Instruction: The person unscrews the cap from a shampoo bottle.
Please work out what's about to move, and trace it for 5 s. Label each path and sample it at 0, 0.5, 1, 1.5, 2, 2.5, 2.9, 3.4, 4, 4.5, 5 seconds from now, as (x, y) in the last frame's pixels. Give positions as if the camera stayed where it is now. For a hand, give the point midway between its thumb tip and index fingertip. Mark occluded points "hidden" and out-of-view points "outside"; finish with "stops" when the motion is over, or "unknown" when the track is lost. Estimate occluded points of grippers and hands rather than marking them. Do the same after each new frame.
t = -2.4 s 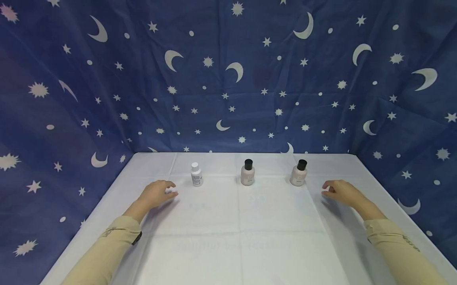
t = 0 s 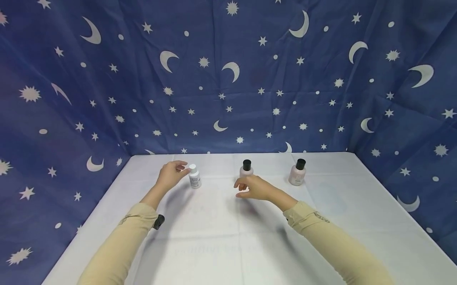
small white shampoo bottle: (195, 180) (195, 180) (195, 180) (195, 180) (195, 180) (195, 179) (197, 180) (198, 176) (208, 177) (219, 176) (229, 183)
white screw cap: (193, 168) (193, 168) (193, 168) (193, 168) (193, 168) (193, 168) (195, 168) (196, 163) (203, 163) (213, 162) (221, 167)
left hand: (187, 166) (189, 164) (193, 164) (193, 166) (193, 167) (194, 167) (196, 167) (196, 164) (204, 162) (214, 161) (221, 167)
right hand: (236, 192) (220, 185) (209, 177) (202, 177) (196, 180) (194, 179) (197, 179) (197, 176) (205, 175) (217, 175) (229, 181)

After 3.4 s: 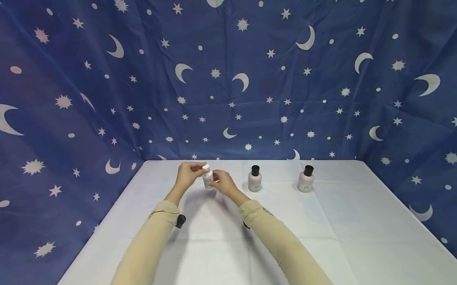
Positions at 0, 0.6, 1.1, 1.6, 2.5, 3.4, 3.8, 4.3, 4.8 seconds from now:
small white shampoo bottle: (208, 180) (218, 180) (229, 179) (239, 185) (251, 204) (250, 188) stops
white screw cap: (206, 167) (214, 167) (223, 165) (231, 169) (243, 186) (241, 172) (239, 173) (240, 172) (242, 175)
left hand: (206, 168) (215, 166) (224, 165) (231, 170) (246, 186) (246, 173) (242, 177) (243, 169) (244, 172)
right hand: (207, 180) (215, 179) (227, 178) (238, 184) (248, 200) (247, 184) stops

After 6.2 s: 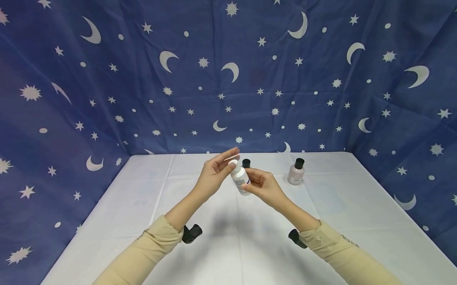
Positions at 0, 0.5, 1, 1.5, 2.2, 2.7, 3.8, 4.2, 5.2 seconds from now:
left hand: (237, 158) (237, 165) (235, 168) (236, 165) (234, 165) (232, 169) (234, 160) stops

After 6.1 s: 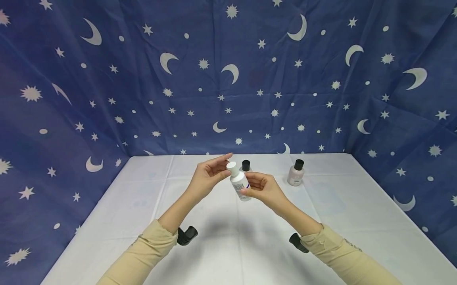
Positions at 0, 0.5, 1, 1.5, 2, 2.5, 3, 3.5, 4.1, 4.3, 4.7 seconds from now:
small white shampoo bottle: (241, 186) (241, 186) (241, 186) (243, 185) (243, 184) (242, 183) (241, 182) (238, 182) (227, 182) (223, 184) (215, 185)
white screw cap: (232, 167) (230, 166) (231, 167) (231, 167) (231, 167) (228, 167) (225, 168) (218, 171) (203, 178) (198, 181) (191, 188)
left hand: (232, 165) (232, 168) (234, 167) (234, 167) (232, 168) (230, 167) (227, 169) (220, 171) (206, 179) (200, 183) (193, 190)

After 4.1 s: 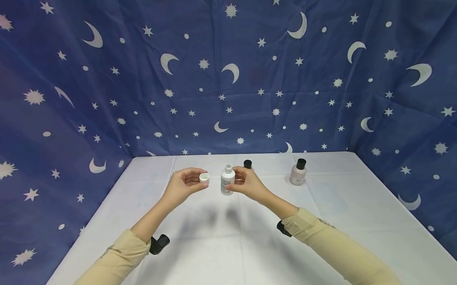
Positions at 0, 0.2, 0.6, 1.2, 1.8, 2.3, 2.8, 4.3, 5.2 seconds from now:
small white shampoo bottle: (228, 182) (224, 184) (216, 185) (204, 190) (197, 186) (198, 181) stops
white screw cap: (204, 178) (199, 182) (193, 188) (191, 205) (193, 216) (199, 217) stops
left hand: (206, 179) (201, 183) (194, 190) (193, 206) (195, 216) (200, 218) (199, 218) (197, 218) (197, 206)
right hand: (225, 180) (222, 182) (215, 184) (201, 189) (195, 184) (196, 179) (196, 178) (208, 187) (220, 193)

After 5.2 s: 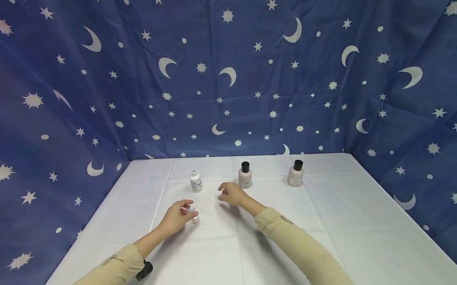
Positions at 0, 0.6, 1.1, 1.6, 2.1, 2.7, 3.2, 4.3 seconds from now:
left hand: (195, 208) (201, 198) (211, 192) (221, 185) (232, 176) (237, 165) (238, 159) (246, 163)
right hand: (218, 195) (224, 197) (235, 198) (244, 198) (253, 197) (253, 190) (251, 181) (245, 173)

